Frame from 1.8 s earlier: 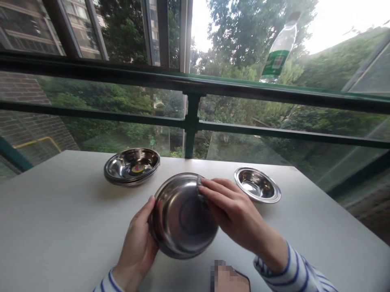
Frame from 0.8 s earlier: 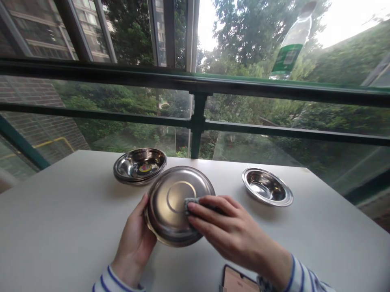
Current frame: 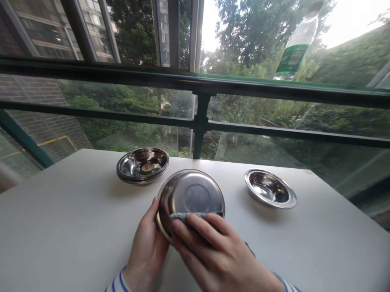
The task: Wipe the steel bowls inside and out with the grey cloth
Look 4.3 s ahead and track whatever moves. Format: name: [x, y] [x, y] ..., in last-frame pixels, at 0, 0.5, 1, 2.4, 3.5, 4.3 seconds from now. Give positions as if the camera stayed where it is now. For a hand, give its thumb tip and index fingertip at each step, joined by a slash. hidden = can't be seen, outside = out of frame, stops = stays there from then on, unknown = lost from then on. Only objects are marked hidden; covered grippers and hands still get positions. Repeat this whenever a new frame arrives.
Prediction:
steel bowl: [190, 207] [182, 207] [184, 208] [186, 215] [187, 217] [185, 212]
grey cloth: [192, 217] [190, 215] [190, 214] [199, 204] [193, 210] [191, 215]
right hand: [187, 255]/[172, 237] [200, 238]/[187, 225] [200, 239]/[189, 227] [205, 225]/[193, 215] [200, 230]/[191, 215] [199, 237]/[190, 226]

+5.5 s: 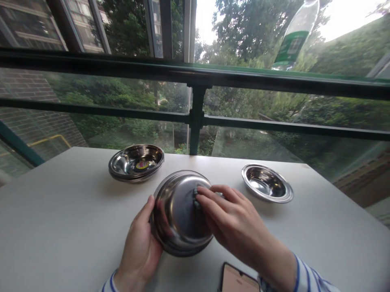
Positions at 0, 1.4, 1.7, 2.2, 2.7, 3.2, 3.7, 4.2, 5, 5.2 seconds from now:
steel bowl: [182, 213] [185, 218] [184, 217] [182, 213] [181, 213] [179, 208] [191, 221] [194, 213] [181, 205] [176, 203]
grey cloth: [196, 197] [193, 199] [192, 198] [200, 196] [194, 200] [204, 194] [205, 193] [199, 207] [197, 213] [188, 194]
left hand: [158, 199]/[165, 194] [164, 201]/[170, 197] [162, 200]/[167, 196] [159, 199]/[165, 193] [155, 197]/[161, 191] [153, 195]/[161, 190] [176, 200]/[178, 199] [169, 198]/[172, 197] [149, 196]/[159, 189] [149, 194]/[158, 185]
right hand: [201, 218]/[190, 204] [202, 208]/[193, 193] [201, 210]/[191, 196] [201, 210]/[192, 196] [204, 212]/[193, 196] [210, 205]/[200, 188] [197, 221]/[183, 202] [184, 238]/[171, 222] [180, 245]/[164, 227] [190, 228]/[177, 208]

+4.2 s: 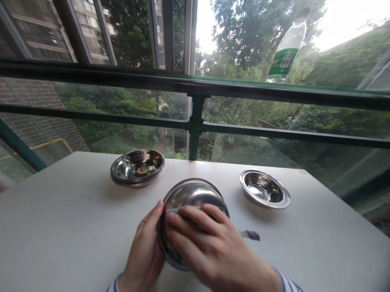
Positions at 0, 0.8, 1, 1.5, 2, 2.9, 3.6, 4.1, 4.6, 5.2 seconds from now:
steel bowl: [193, 219] [180, 210] [176, 209] [175, 210] [181, 210] [177, 210] [177, 208] [171, 204] [169, 201] [181, 217]
grey cloth: [198, 213] [195, 218] [187, 199] [198, 201] [214, 209] [221, 218] [211, 214] [188, 214] [191, 210] [185, 180]
left hand: [169, 204]/[172, 202] [149, 202]/[160, 194] [149, 199]/[159, 190] [148, 198]/[157, 187] [151, 195]/[159, 190] [153, 197]/[160, 191] [153, 199]/[160, 189] [143, 199]/[150, 193] [141, 197]/[150, 184] [155, 198]/[166, 191]
right hand: [183, 242]/[170, 227] [179, 250]/[164, 232] [189, 234]/[177, 214] [201, 218]/[195, 191] [212, 196]/[205, 176] [152, 220]/[148, 204] [152, 228]/[146, 204] [162, 249]/[145, 236] [196, 221]/[190, 197] [187, 180]/[178, 173]

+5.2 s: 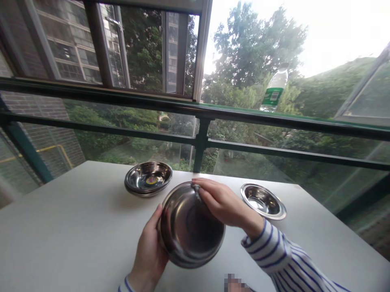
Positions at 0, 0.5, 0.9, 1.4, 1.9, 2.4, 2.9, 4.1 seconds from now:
steel bowl: [191, 225] [189, 221] [186, 221] [187, 225] [185, 218] [184, 212] [208, 217] [230, 224]
grey cloth: [197, 191] [209, 218] [210, 224] [211, 223] [213, 223] [237, 221] [259, 231] [256, 204]
left hand: [168, 206]/[177, 200] [167, 208]/[174, 206] [166, 208]/[173, 205] [167, 207]/[173, 200] [162, 209]/[170, 200] [175, 199]/[175, 197] [212, 233]/[218, 221] [256, 212]/[255, 205]
right hand: [199, 190]/[190, 184] [184, 254]/[167, 236] [186, 252]/[171, 231] [189, 196]/[182, 190] [184, 246]/[171, 230] [244, 217]/[233, 204] [266, 208]/[259, 199] [267, 190]/[257, 177]

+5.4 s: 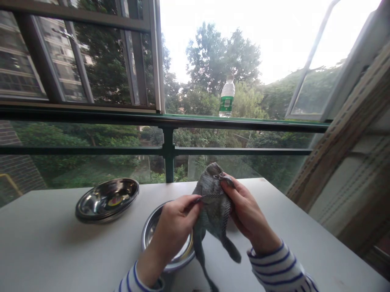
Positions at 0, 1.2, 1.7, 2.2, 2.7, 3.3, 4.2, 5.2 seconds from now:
grey cloth: [213, 207] [198, 201] [203, 205] [193, 206] [198, 200] [197, 205] [214, 202] [195, 253]
left hand: [202, 204]/[205, 194] [166, 192]/[167, 192] [185, 186]/[187, 189] [184, 195]/[184, 181] [191, 202]/[194, 191] [177, 200]/[183, 203] [190, 195]/[192, 197] [160, 240]/[157, 226]
right hand: [222, 181]/[214, 174] [234, 188]/[231, 187] [220, 186]/[220, 188] [211, 198]/[208, 182] [215, 192]/[213, 176] [215, 195]/[209, 180] [219, 186]/[209, 179] [184, 271]/[171, 258]

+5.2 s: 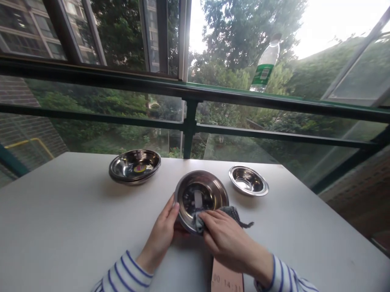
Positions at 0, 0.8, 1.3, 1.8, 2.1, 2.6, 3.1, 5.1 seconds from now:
steel bowl: [201, 200] [200, 198] [198, 197] [199, 197] [199, 197] [200, 198] [196, 196] [196, 209]
grey cloth: [214, 217] [185, 220] [202, 216] [206, 215] [181, 207] [178, 200] [175, 200] [214, 222]
left hand: [184, 204]/[178, 193] [177, 202]/[177, 191] [180, 202]/[178, 190] [180, 200]/[179, 189] [179, 199]/[181, 188] [173, 198]/[190, 194] [173, 198]/[185, 194] [178, 197]/[181, 190]
right hand: [205, 229]/[193, 219] [192, 227]/[180, 213] [191, 232]/[181, 217] [192, 232]/[182, 217] [179, 217]/[172, 201] [179, 209]/[176, 194] [176, 214]/[173, 198] [218, 224]/[220, 231]

